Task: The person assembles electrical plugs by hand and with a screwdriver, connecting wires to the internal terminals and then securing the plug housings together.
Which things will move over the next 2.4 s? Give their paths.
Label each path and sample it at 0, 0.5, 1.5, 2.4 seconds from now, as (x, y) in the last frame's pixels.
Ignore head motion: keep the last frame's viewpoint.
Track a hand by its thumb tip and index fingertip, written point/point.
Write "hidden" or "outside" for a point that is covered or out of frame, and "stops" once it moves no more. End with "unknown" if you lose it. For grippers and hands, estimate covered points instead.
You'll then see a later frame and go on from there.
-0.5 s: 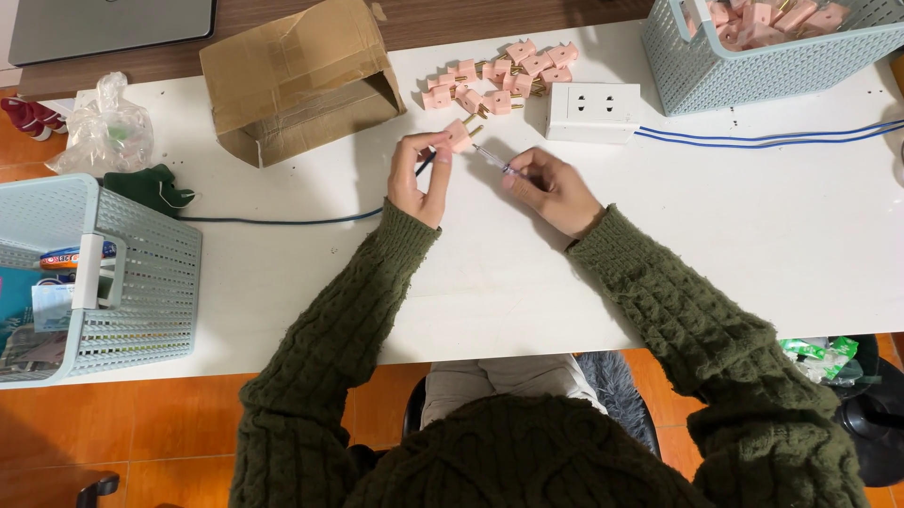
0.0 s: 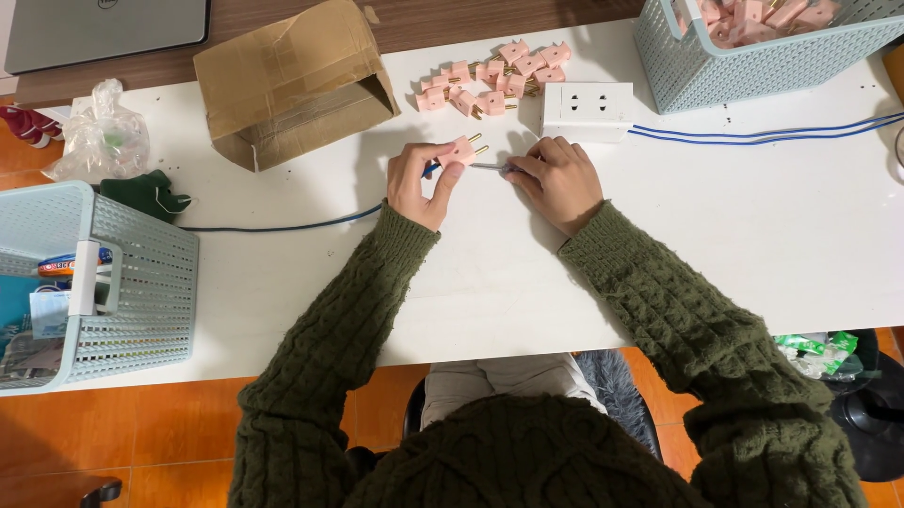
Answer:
pink plug with dark blue cable: (459, 151) (465, 156) (470, 182) (477, 195)
white power socket box: (588, 110) (585, 109) (494, 201) (494, 206)
left hand: (460, 164)/(452, 148) (450, 165)/(458, 148) (463, 176)/(476, 197) (487, 201)/(474, 193)
right hand: (508, 175)/(513, 162) (563, 131)/(575, 79) (474, 229)/(485, 172) (477, 228)/(485, 192)

